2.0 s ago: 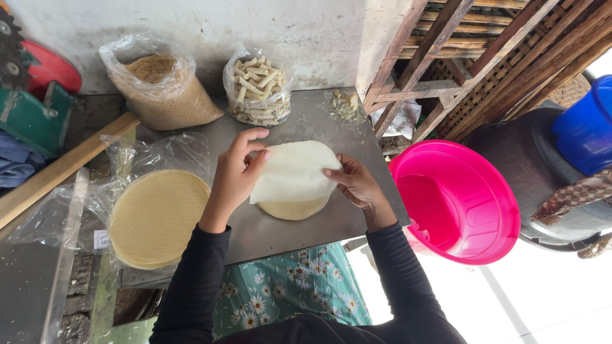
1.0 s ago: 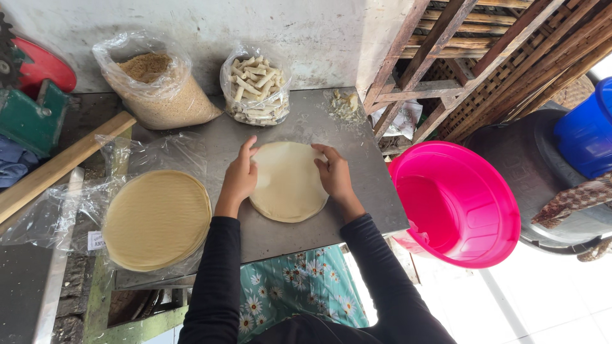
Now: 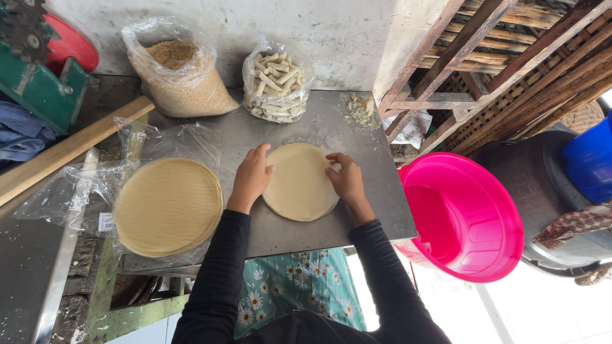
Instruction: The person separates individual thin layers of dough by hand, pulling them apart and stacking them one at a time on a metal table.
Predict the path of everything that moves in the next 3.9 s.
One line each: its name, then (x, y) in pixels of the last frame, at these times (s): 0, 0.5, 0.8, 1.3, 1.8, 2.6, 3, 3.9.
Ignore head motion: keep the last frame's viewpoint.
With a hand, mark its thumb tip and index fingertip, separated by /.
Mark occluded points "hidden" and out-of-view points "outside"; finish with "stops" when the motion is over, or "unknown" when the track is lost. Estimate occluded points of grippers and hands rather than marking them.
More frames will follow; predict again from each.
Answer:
thin round dough sheet: (168, 206) (168, 206) (168, 206) (160, 202) (155, 200) (215, 182) (313, 131) (285, 187)
small bunch of round dough sheets: hidden hidden hidden hidden hidden (198, 205) (170, 212) (180, 200)
left hand: (271, 168)/(266, 144) (271, 174)/(261, 151) (182, 217)/(167, 200) (149, 250)/(104, 241) (138, 234)/(84, 232) (168, 201)/(153, 180) (133, 222)/(126, 205) (161, 211)/(155, 192)
right hand: (327, 169)/(329, 156) (330, 168)/(336, 151) (243, 207)/(240, 197) (171, 240)/(166, 235) (158, 218)/(157, 215) (233, 139)/(236, 139) (345, 91)/(342, 98) (270, 208)/(273, 203)

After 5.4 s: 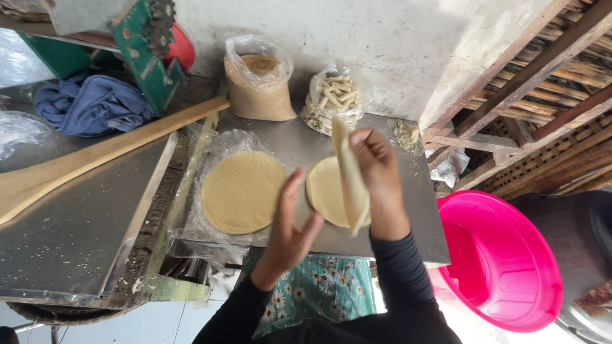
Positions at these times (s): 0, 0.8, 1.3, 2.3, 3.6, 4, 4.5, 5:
thin round dough sheet: hidden hidden (335, 214) (378, 173) (346, 189) (351, 193) stops
small bunch of round dough sheets: (350, 176) (322, 212) (322, 215) (234, 210) (274, 208) (300, 200) (319, 225) (318, 227)
left hand: (308, 212)/(295, 178) (289, 232)/(311, 193) (325, 220)/(332, 199) (170, 211)/(195, 187) (241, 203)/(262, 188) (273, 192)/(300, 183) (309, 211)/(309, 187) (322, 232)/(312, 189)
right hand: (356, 139)/(352, 143) (330, 235)/(328, 229) (347, 210)/(343, 211) (422, 135)/(415, 144) (328, 222)/(330, 209) (311, 249)/(314, 236) (322, 231)/(317, 227) (327, 228)/(323, 229)

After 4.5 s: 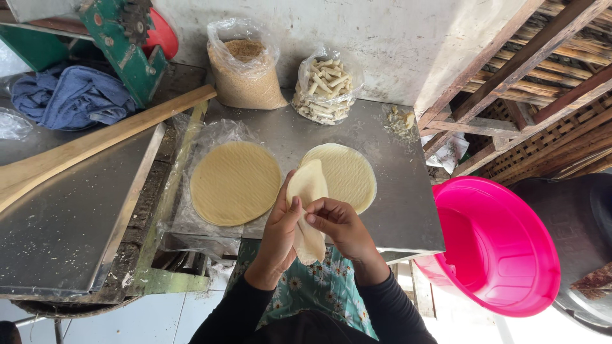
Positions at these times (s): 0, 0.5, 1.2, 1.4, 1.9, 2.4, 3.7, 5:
thin round dough sheet: hidden hidden hidden hidden hidden (318, 223) (323, 229) (385, 138)
small bunch of round dough sheets: (308, 210) (307, 212) (308, 216) (307, 217) (308, 221) (303, 228) (310, 231) (212, 204)
left hand: (297, 196)/(297, 172) (310, 217)/(301, 174) (311, 215)/(304, 176) (307, 215)/(305, 174) (307, 215)/(308, 178) (297, 214)/(300, 174) (309, 214)/(306, 186) (176, 208)/(188, 189)
right hand: (311, 216)/(307, 213) (316, 213)/(312, 214) (312, 220)/(308, 220) (311, 218)/(309, 221) (308, 222)/(305, 225) (322, 210)/(316, 213) (322, 206)/(312, 208) (360, 152)/(357, 149)

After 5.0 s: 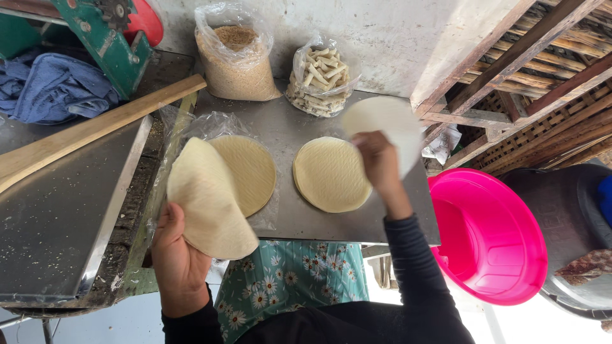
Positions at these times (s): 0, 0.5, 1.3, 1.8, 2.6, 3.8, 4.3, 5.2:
thin round dough sheet: (384, 132) (334, 169) stops
thin round dough sheet: hidden hidden hidden hidden hidden (325, 228) (358, 229) (309, 167)
small bunch of round dough sheets: (208, 201) (220, 206) (282, 188) (306, 199) (309, 204) (301, 231) (270, 231) (187, 254)
left hand: (171, 206)/(183, 186) (185, 201)/(199, 184) (256, 185)/(271, 168) (275, 191)/(296, 171) (296, 199)/(301, 175) (285, 203)/(300, 198) (235, 221)/(243, 217) (167, 242)/(177, 233)
right hand: (359, 146)/(356, 143) (321, 189)/(317, 184) (293, 236)/(299, 211) (296, 222)/(304, 209) (307, 212)/(306, 211) (338, 199)/(324, 197) (397, 201)/(384, 201) (317, 191)/(314, 184)

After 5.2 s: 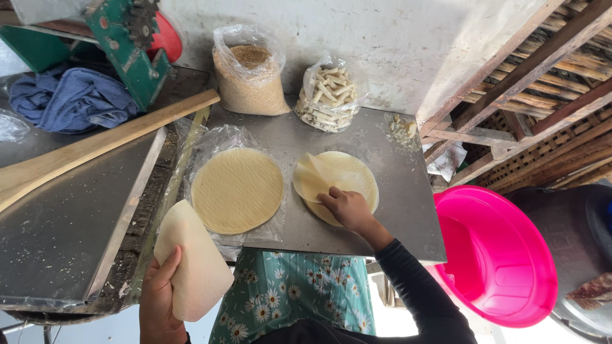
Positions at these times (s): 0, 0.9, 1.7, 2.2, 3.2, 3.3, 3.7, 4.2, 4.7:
thin round dough sheet: (316, 179) (379, 154) (338, 186) (339, 188) hidden hidden hidden hidden hidden
small bunch of round dough sheets: (192, 261) (203, 256) (220, 254) (284, 246) (343, 184) (344, 184) (338, 191) stops
small bunch of round dough sheets: (237, 189) (237, 189) (237, 189) (237, 189) (237, 189) (237, 189) (237, 189) (237, 189) (239, 174)
left hand: (175, 249)/(184, 240) (195, 243)/(202, 232) (215, 241)/(220, 232) (285, 257)/(291, 233) (313, 165)/(313, 154) (314, 167)/(313, 156) (305, 169)/(302, 154) (214, 231)/(193, 213) (217, 234)/(200, 216)
right hand: (323, 203)/(320, 196) (377, 151)/(373, 151) (310, 205)/(312, 200) (313, 241)/(311, 196) (362, 173)/(366, 171) (363, 174)/(367, 172) (363, 172)/(372, 161) (247, 227)/(244, 209) (257, 181)/(257, 181)

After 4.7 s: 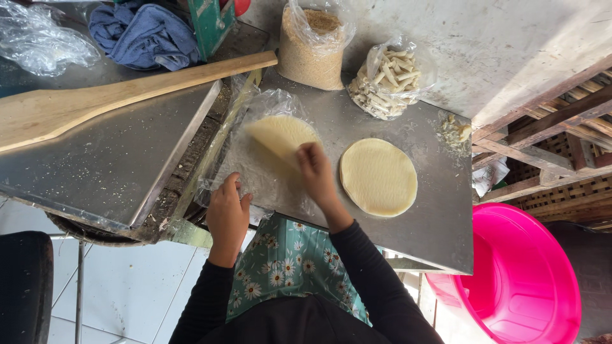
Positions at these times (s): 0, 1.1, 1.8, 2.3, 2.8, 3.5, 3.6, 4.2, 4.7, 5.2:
small bunch of round dough sheets: (284, 140) (415, 152) (356, 162) (353, 173) (350, 172) (360, 194) (365, 192) (348, 215) (297, 181) (204, 185)
thin round dough sheet: hidden hidden hidden hidden hidden hidden hidden (361, 221) (378, 179) (447, 185)
clear plastic wrapper: (258, 158) (282, 134) (276, 152) stops
left hand: (250, 196)/(237, 175) (250, 126)/(227, 112) (319, 179)/(342, 164) (323, 187)/(355, 179) (350, 196)/(360, 186) (331, 187)/(322, 159) (339, 202)/(322, 167) (343, 195)/(332, 164) (256, 162)/(244, 137) (189, 165)/(165, 141)
right hand: (298, 152)/(297, 152) (473, 162)/(469, 158) (373, 189)/(372, 184) (343, 213)/(352, 198) (363, 201)/(361, 197) (392, 196)/(395, 193) (381, 205)/(382, 200) (373, 187)/(361, 192) (429, 170)/(415, 171) (474, 151)/(461, 150)

